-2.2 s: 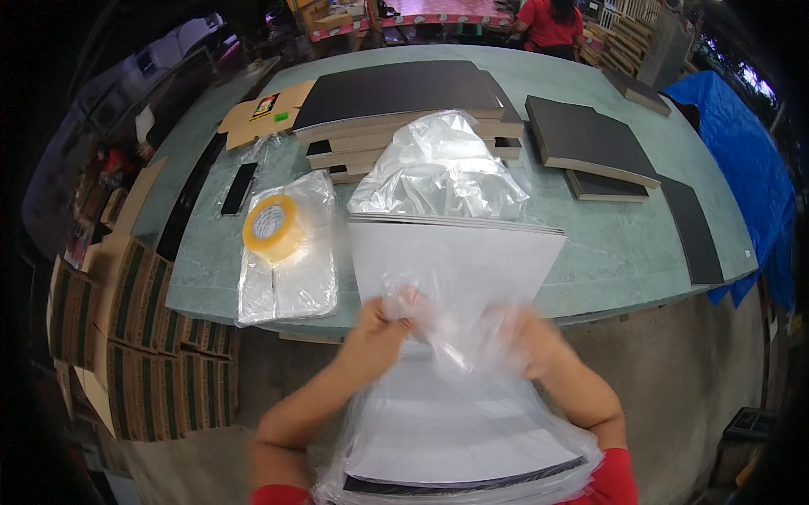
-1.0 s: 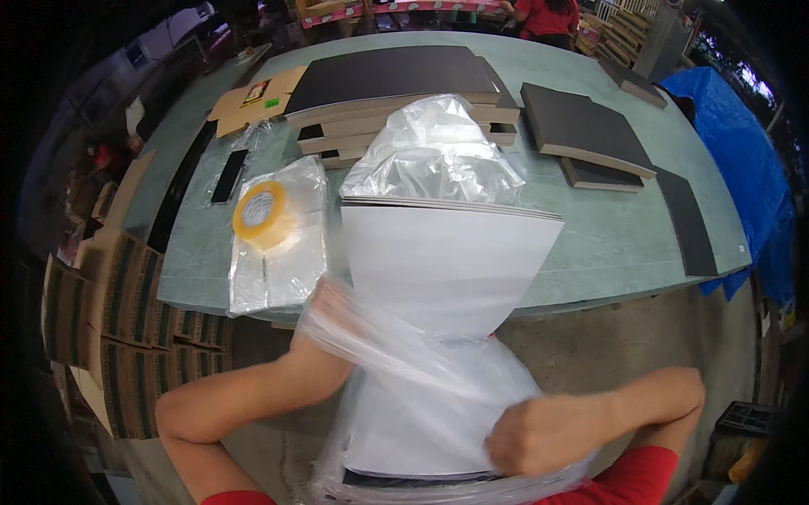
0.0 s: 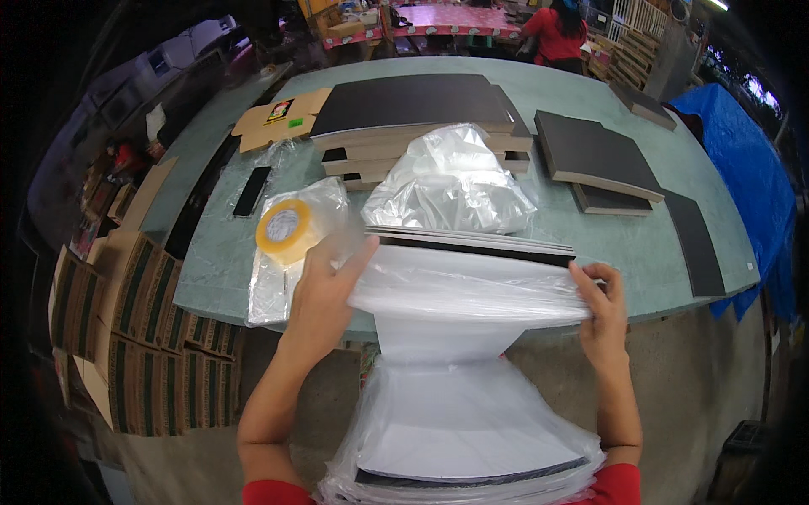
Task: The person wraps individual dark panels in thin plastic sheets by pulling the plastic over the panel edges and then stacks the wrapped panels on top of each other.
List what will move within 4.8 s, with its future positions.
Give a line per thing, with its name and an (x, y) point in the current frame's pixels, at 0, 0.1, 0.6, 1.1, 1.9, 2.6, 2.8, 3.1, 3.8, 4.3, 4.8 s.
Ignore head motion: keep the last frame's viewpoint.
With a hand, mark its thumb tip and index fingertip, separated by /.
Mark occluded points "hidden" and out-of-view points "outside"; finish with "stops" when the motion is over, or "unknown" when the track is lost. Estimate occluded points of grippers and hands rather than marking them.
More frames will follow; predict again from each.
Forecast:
black and white panel: (458, 303) (456, 323) (452, 428) (462, 432) (459, 421) (459, 422) (457, 422) (456, 421) (453, 420) (467, 426) (467, 426)
clear plastic bag: (468, 288) (468, 310) (452, 428) (458, 429) (458, 416) (458, 417) (457, 417) (456, 417) (453, 417) (467, 426) (467, 426)
clear plastic bag: hidden hidden hidden hidden hidden hidden hidden hidden (452, 121) (393, 355) (429, 294)
left hand: (336, 290)/(368, 246) (334, 301)/(357, 269) (376, 364)/(376, 364) (413, 415)/(409, 403) (481, 201)/(467, 186) (470, 138)/(457, 135) (482, 174)/(472, 165) (475, 176)/(466, 169) (400, 109)/(399, 115) (381, 342)/(388, 337) (358, 247)/(373, 242)
right hand: (589, 314)/(574, 271) (587, 328)/(582, 297) (496, 354)/(497, 356) (503, 355)/(500, 361) (464, 424)/(431, 414) (456, 422)/(427, 411) unknown

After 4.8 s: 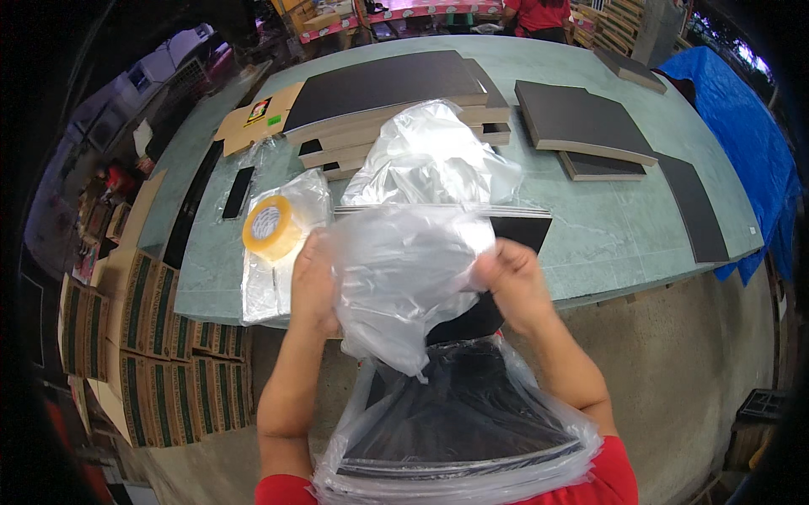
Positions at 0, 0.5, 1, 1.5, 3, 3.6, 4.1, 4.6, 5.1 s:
black and white panel: (455, 271) (455, 271) (455, 271) (455, 271) (455, 271) (455, 271) (455, 271) (455, 271) (429, 280)
clear plastic bag: (404, 278) (401, 263) (416, 280) (410, 321) (391, 312) (440, 309) (410, 384) (448, 334) (407, 262)
left hand: (330, 236)/(345, 230) (421, 317)/(403, 281) (428, 321)/(428, 305) (219, 340)/(224, 334) (327, 308)/(326, 313) (408, 307)/(421, 301) (351, 348)/(371, 345) (363, 380)/(363, 370) (289, 238)/(280, 206)
right hand: (474, 265)/(460, 262) (439, 297)/(453, 301) (456, 304)/(471, 305) (529, 299)/(511, 294) (491, 298)/(485, 310) (489, 286)/(476, 296) (506, 435)/(468, 426) (527, 349)/(529, 342) (548, 268)/(527, 226)

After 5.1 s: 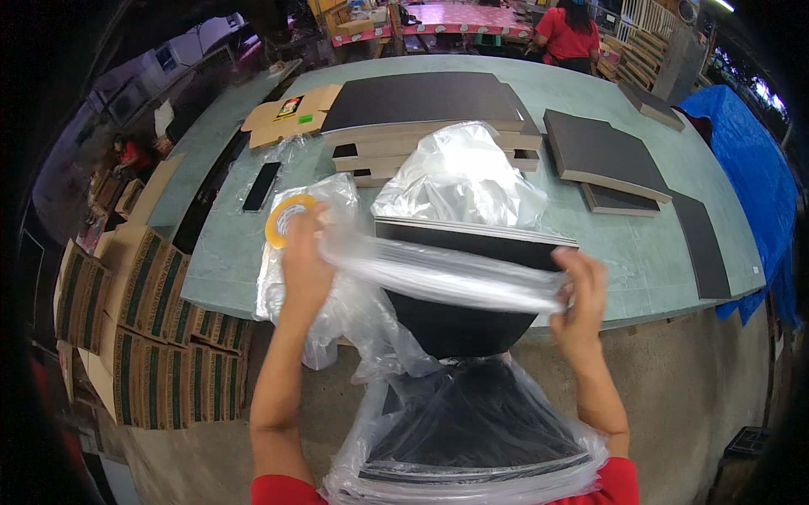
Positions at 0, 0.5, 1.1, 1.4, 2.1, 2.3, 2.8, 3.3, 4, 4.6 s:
black and white panel: (461, 293) (471, 331) (460, 394) (458, 397) (471, 418) stops
clear plastic bag: (445, 274) (473, 324) (460, 394) (459, 392) (472, 419) stops
clear plastic bag: hidden hidden (332, 356) (377, 352) (431, 332) (438, 336) (439, 344) (446, 338) (485, 331) (483, 372)
left hand: (327, 237)/(324, 205) (357, 313)/(368, 274) (390, 362)/(378, 353) (415, 419)/(427, 408) (396, 276)/(399, 294) (437, 315)/(427, 312) (424, 327)/(420, 313) (467, 350)/(455, 342) (446, 338)/(443, 328) (405, 424)/(425, 410)
right hand: (570, 292)/(557, 251) (592, 340)/(583, 317) (500, 359)/(512, 356) (525, 452)/(477, 453) (472, 360)/(465, 347) (465, 367)/(460, 350) (475, 371)/(466, 361) (474, 324)/(475, 339) (523, 310)/(502, 292) (529, 393)/(533, 386)

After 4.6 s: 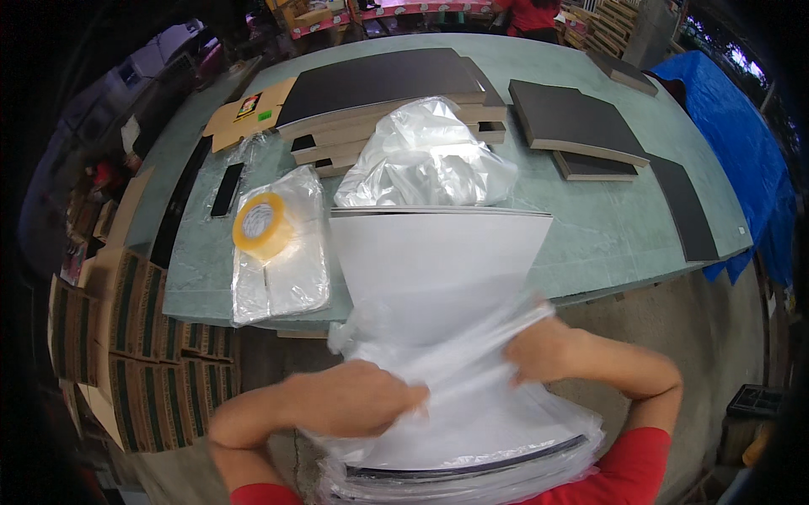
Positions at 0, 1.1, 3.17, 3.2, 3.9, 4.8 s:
clear plastic bag: (461, 360) (477, 313) (453, 414) stops
clear plastic bag: hidden hidden (417, 319) (412, 325) (434, 328) (386, 314)
left hand: (386, 421)/(405, 404) (355, 375)/(339, 372) (412, 297)/(403, 259) (397, 293)/(387, 252) (418, 341)/(410, 345) (291, 292)/(288, 293)
right hand: (514, 375)/(519, 367) (551, 285)/(550, 259) (444, 350)/(436, 338) (448, 356)/(441, 342) (496, 293)/(485, 306) (492, 320)/(491, 327)

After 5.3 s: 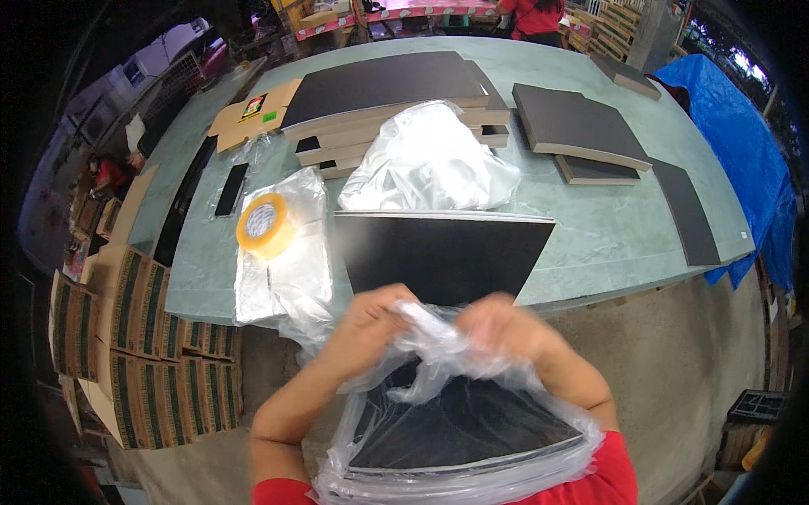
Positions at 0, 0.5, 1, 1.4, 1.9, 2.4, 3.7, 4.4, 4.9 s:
black and white panel: (440, 265) (440, 265) (440, 265) (424, 283) (432, 340) (440, 324) (448, 414) stops
clear plastic bag: (436, 343) (464, 348) (432, 345) (415, 261) (430, 337) (440, 327) (453, 426) stops
clear plastic bag: hidden hidden hidden (323, 343) (322, 371) (313, 376) (422, 355) (454, 346) (481, 351)
left hand: (427, 329)/(427, 331) (400, 420)/(396, 409) (351, 366)/(343, 362) (297, 251)/(303, 203) (307, 343)/(317, 318) (366, 357)/(367, 349) (413, 313)/(391, 259) (458, 345)/(447, 351) (459, 385)/(452, 370)
right hand: (469, 340)/(459, 354) (505, 353)/(504, 347) (529, 358)/(517, 346) (552, 264)/(538, 225) (578, 318)/(571, 309) (503, 373)/(500, 370) (452, 383)/(438, 367) (448, 328)/(456, 339) (482, 340)/(480, 317)

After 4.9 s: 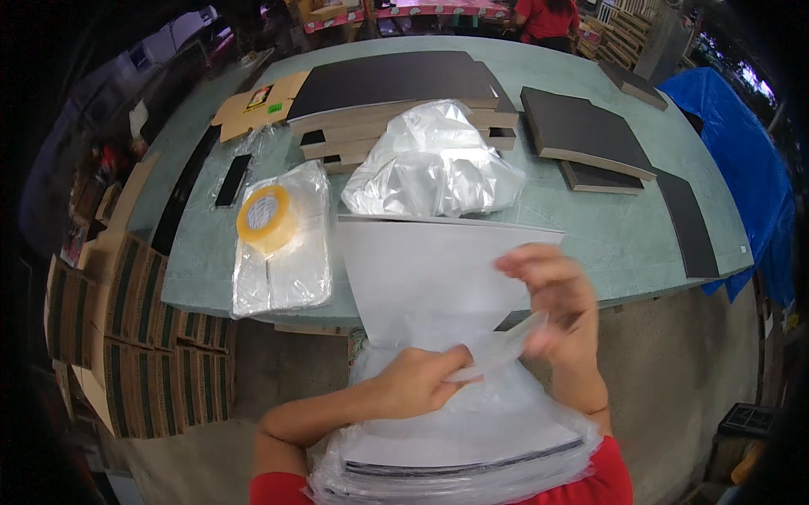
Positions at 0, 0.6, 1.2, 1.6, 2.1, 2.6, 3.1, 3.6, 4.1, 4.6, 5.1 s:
black and white panel: (440, 278) (440, 278) (440, 278) (442, 304) (451, 408) (454, 413) (439, 400) (439, 396) (441, 400) (453, 420) (453, 420)
clear plastic bag: (487, 353) (440, 366) (447, 299) (450, 293) (451, 408) (450, 408) (438, 400) (438, 397) (440, 400) (453, 420) (453, 420)
clear plastic bag: hidden hidden hidden hidden hidden hidden (454, 154) (479, 151) (454, 97) (401, 339) (412, 320)
left hand: (461, 386)/(455, 371) (393, 345)/(392, 337) (329, 302)/(331, 295) (316, 295)/(338, 251) (370, 340)/(370, 342) (417, 386)/(418, 368) (475, 182)/(469, 167) (470, 130)/(463, 119) (424, 86)/(425, 88) (395, 327)/(395, 329) (369, 270)/(363, 251)
right hand: (492, 344)/(490, 320) (534, 392)/(498, 428) (582, 288)/(580, 262) (582, 302)/(580, 265) (493, 332)/(492, 332) (457, 394)/(444, 383) (444, 377)/(436, 369) (446, 375)/(435, 367) (446, 375)/(437, 367) (499, 313)/(428, 288) (457, 329)/(452, 329)

